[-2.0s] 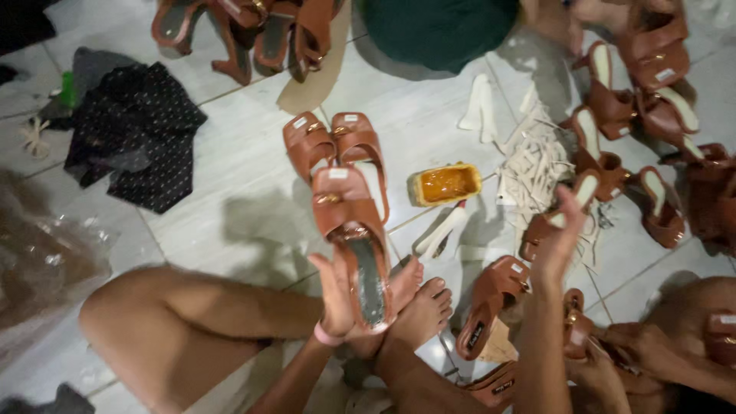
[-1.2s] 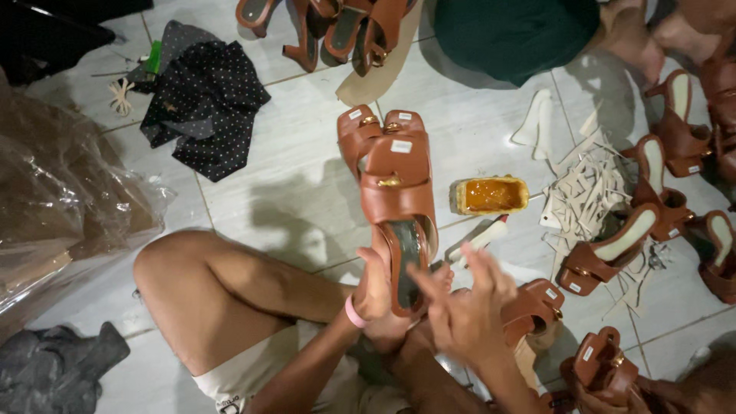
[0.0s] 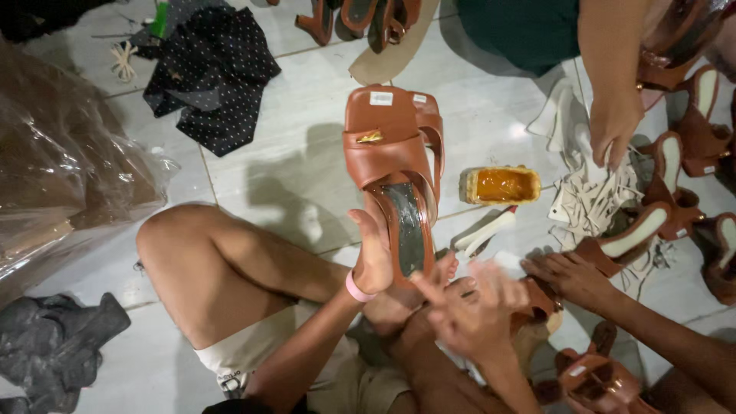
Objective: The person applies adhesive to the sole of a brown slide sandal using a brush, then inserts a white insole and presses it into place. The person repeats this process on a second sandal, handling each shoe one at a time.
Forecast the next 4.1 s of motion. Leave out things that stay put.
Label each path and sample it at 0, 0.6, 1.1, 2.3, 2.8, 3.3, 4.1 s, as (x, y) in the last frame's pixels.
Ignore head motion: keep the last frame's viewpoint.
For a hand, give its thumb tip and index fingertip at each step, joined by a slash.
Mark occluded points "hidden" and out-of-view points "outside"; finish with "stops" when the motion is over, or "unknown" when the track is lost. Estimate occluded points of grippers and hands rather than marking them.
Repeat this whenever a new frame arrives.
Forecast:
brown slide sandal with gold buckle: (391, 184) (384, 187) (394, 198) (386, 193) (391, 195) (316, 224) (342, 200)
left hand: (347, 212)/(389, 175) (340, 234)/(417, 206) (346, 249)/(410, 207) (346, 233)/(395, 198) (351, 227)/(409, 206) (302, 218)/(340, 215) (410, 249)/(388, 219)
right hand: (442, 298)/(426, 271) (441, 288)/(428, 258) (439, 285)/(424, 251) (444, 297)/(427, 268) (441, 290)/(425, 255) (510, 269)/(534, 258) (532, 275)/(562, 241)

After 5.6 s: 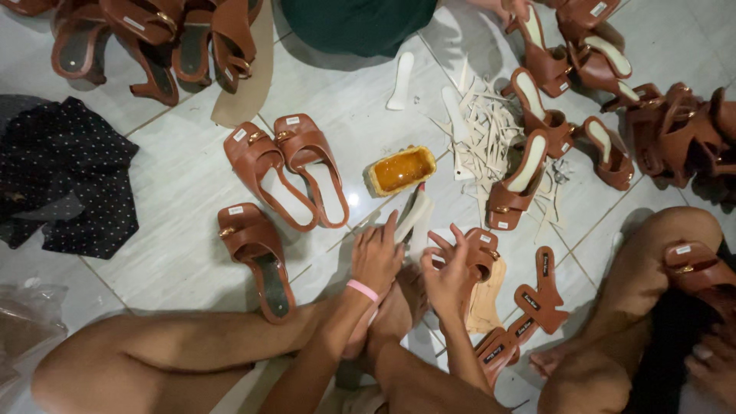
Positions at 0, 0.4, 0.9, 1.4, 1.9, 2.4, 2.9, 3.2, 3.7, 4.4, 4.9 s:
brown slide sandal with gold buckle: (258, 258) (258, 258) (258, 258) (258, 258) (238, 274) (216, 293) (215, 294) (220, 293) (219, 294) (217, 293) (213, 293)
white insole: (413, 216) (423, 248) (418, 250) (296, 292) (313, 274) (282, 291) (270, 284) stops
left hand: (400, 246)/(393, 211) (393, 250)/(387, 215) (367, 265)/(373, 256) (260, 341)/(254, 324) (204, 319)/(203, 304) (224, 305)/(228, 305) (224, 297)/(231, 296) stops
right hand: (427, 255)/(453, 227) (434, 269)/(456, 241) (418, 283)/(437, 247) (298, 335)/(290, 298) (300, 326)/(302, 285) (269, 334)/(272, 274) (264, 322)/(264, 274) (275, 323)/(273, 281) (279, 320)/(278, 280) (272, 325)/(271, 282) (269, 321)/(268, 283)

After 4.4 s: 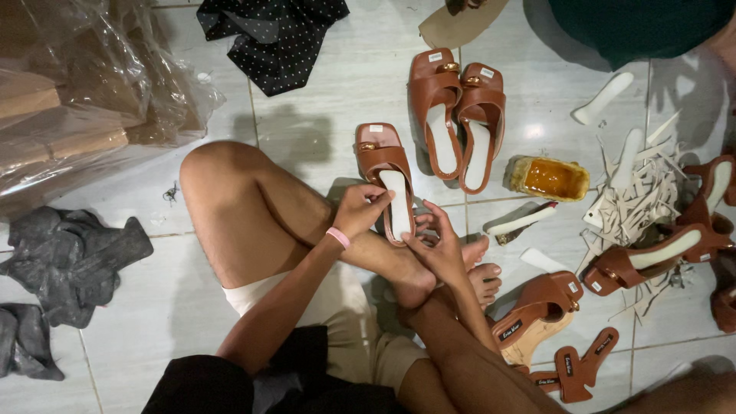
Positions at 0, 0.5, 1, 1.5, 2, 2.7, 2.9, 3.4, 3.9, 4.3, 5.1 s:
white insole: (397, 205) (395, 204) (396, 205) (395, 203) (391, 203) (394, 206) (395, 205) (408, 213) (411, 213) (399, 200) (404, 202)
left hand: (394, 192)/(390, 195) (392, 191)/(387, 196) (392, 193)/(386, 196) (392, 194)/(384, 193) (390, 195)/(380, 188) (388, 185)/(381, 168) (386, 179)/(381, 169) (406, 206)/(396, 189) (413, 228)/(404, 220) (402, 207)/(399, 205) (407, 211)/(400, 209)
right hand: (404, 238)/(423, 203) (406, 233)/(421, 202) (405, 235)/(420, 203) (400, 234)/(417, 202) (398, 236)/(401, 212) (412, 231)/(413, 209) (411, 230)/(413, 208) (412, 235)/(415, 215) (418, 238)/(419, 228) (436, 228)/(453, 200) (419, 235)/(432, 204)

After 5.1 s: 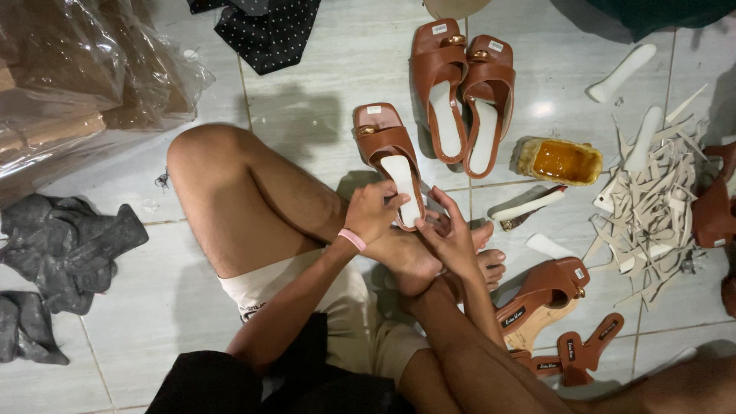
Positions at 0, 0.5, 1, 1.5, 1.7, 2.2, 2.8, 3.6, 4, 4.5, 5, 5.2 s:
left hand: (406, 198)/(399, 196) (406, 197)/(399, 196) (406, 198)/(398, 185) (394, 191)/(378, 161) (396, 189)/(382, 161) (396, 187)/(384, 157) (394, 183)/(389, 165) (403, 188)/(403, 171) (407, 198)/(405, 180) (408, 202)/(405, 179) (409, 216)/(405, 183) (407, 208)/(407, 190)
right hand: (419, 224)/(433, 190) (417, 223)/(430, 191) (415, 222)/(426, 196) (416, 223)/(424, 199) (415, 223)/(415, 203) (414, 223)/(414, 204) (414, 221)/(412, 201) (416, 221)/(415, 207) (413, 228)/(412, 214) (416, 227)/(422, 211) (413, 230)/(424, 203) (415, 223)/(430, 193)

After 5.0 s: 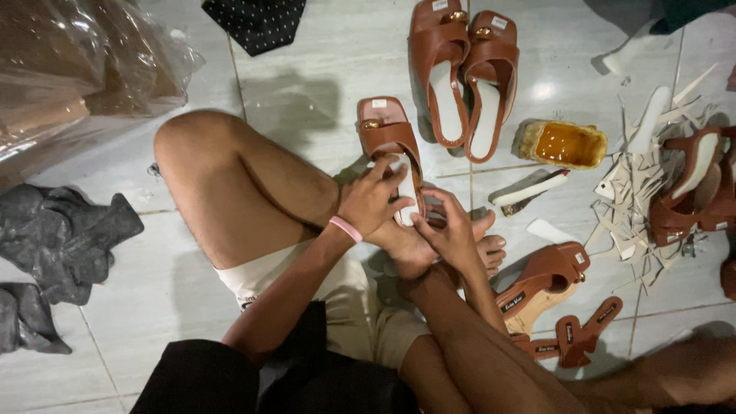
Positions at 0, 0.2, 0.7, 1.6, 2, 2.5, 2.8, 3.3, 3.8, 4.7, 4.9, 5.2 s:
brown slide sandal with gold buckle: (390, 156) (391, 157) (402, 161) outside (578, 40) (543, 66) (527, 62) (518, 66) (513, 74) (522, 111) (514, 119) (513, 120)
white insole: (405, 189) (405, 188) (412, 192) (606, 71) (581, 103) (548, 119) (540, 116) (536, 118) (530, 125) (512, 154) (504, 159) (504, 161)
left hand: (409, 204)/(405, 169) (406, 196)/(407, 177) (421, 168)/(412, 153) (641, 32)/outside (600, 60)/(584, 11) (558, 62)/(538, 26) (535, 59)/(512, 41) (527, 66)/(507, 38) (535, 78)/(528, 60) (535, 115)/(531, 88) (522, 117)/(515, 90) (525, 116)/(514, 99)
right hand: (413, 218)/(424, 190) (415, 211)/(430, 180) (417, 219)/(436, 175) (596, 156)/(622, 103) (581, 168)/(606, 122) (550, 177)/(571, 139) (550, 185)/(574, 140) (544, 185)/(572, 140) (533, 179)/(563, 152) (496, 197)/(527, 156) (494, 201)/(525, 159) (501, 197)/(520, 162)

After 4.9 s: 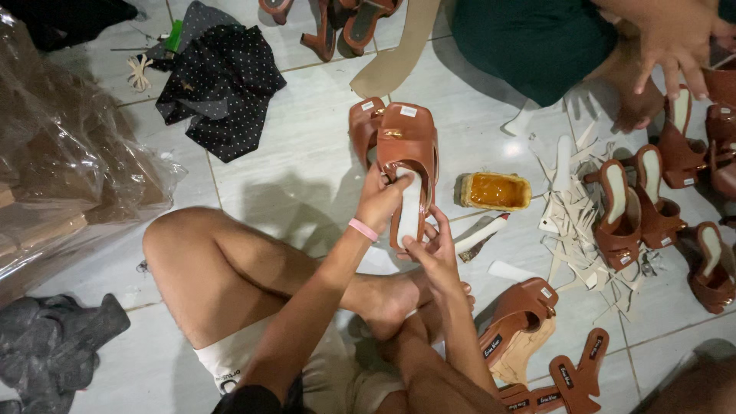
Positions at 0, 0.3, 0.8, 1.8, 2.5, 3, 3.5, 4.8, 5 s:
brown slide sandal with gold buckle: (407, 177) (407, 178) (409, 180) (409, 187) (407, 198) (374, 226) (326, 153) (376, 127) (376, 127)
white insole: (408, 207) (410, 209) (411, 214) (411, 218) (410, 225) (381, 249) (331, 171) (419, 132) (419, 132)
brown slide sandal with gold buckle: hidden hidden hidden hidden hidden hidden hidden (428, 204) (422, 219)
left hand: (411, 174)/(404, 157) (413, 173)/(406, 163) (413, 172)/(407, 160) (411, 192)/(406, 174) (415, 215)/(405, 189) (385, 252)/(369, 212) (349, 159)/(342, 168) (405, 158)/(409, 149) (428, 231)/(426, 215)
right hand: (406, 240)/(428, 205) (411, 236)/(426, 208) (410, 239)/(429, 210) (409, 241)/(429, 213) (409, 248)/(432, 219) (379, 278)/(403, 235) (390, 262)/(390, 242) (429, 245)/(443, 216) (436, 258)/(439, 233)

